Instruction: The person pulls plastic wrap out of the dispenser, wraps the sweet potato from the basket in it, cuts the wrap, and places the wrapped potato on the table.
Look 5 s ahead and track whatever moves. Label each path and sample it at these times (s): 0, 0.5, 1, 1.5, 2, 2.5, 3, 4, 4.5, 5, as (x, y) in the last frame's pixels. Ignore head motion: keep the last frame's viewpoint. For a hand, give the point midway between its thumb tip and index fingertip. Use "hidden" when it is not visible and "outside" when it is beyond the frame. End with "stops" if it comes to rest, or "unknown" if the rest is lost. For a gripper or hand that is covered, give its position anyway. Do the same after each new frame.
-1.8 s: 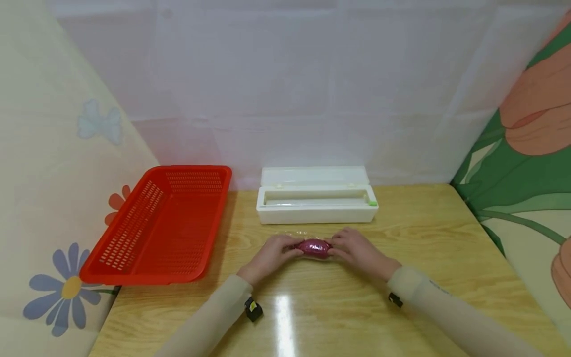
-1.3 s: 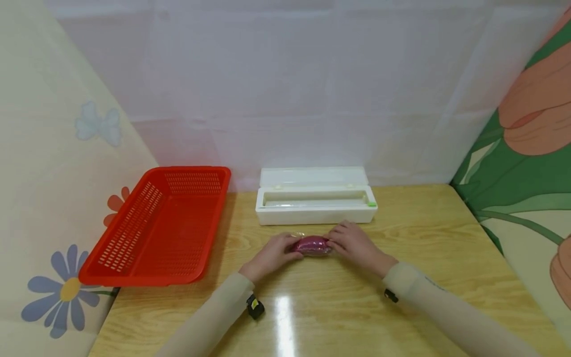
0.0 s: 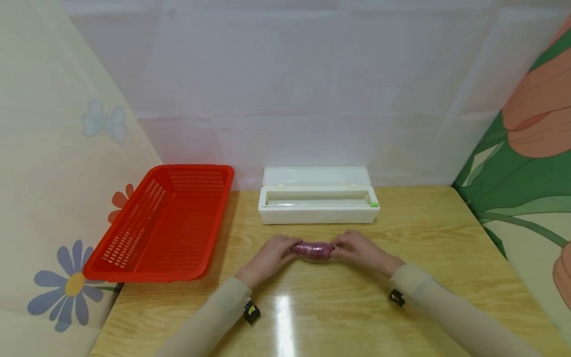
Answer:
left hand: (292, 249) (288, 246) (289, 240) (292, 254) (294, 260) (283, 259) (292, 255) (293, 258) (299, 257) (298, 249)
right hand: (320, 252) (318, 243) (316, 241) (321, 255) (313, 259) (306, 258) stops

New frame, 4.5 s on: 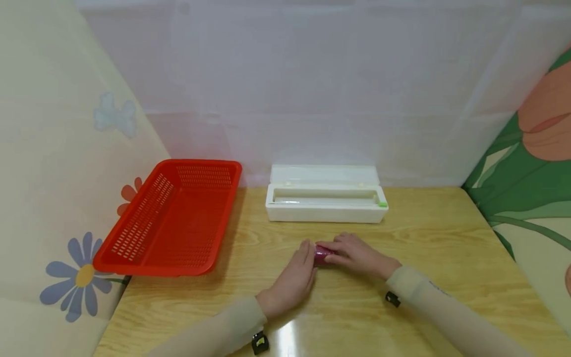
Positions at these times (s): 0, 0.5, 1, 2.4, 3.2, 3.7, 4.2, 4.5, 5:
right hand: (312, 252) (311, 254) (312, 253) (337, 265) (322, 267) (318, 264) (318, 249) (318, 257) (312, 252)

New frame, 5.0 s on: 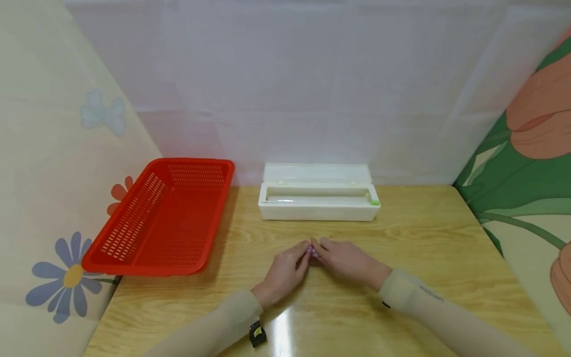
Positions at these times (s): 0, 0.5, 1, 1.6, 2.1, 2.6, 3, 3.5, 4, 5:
purple sweet potato in plastic wrap: (313, 253) (315, 252) (313, 250) (316, 253) (319, 258) (317, 253) (313, 235) (325, 234) (370, 226) (432, 211)
left hand: (301, 248) (298, 246) (300, 248) (299, 252) (299, 247) (297, 248) (290, 237) (306, 244) (285, 242) (265, 248)
right hand: (305, 250) (311, 240) (312, 250) (312, 255) (316, 254) (318, 243) (318, 242) (317, 234) (364, 226) (428, 213)

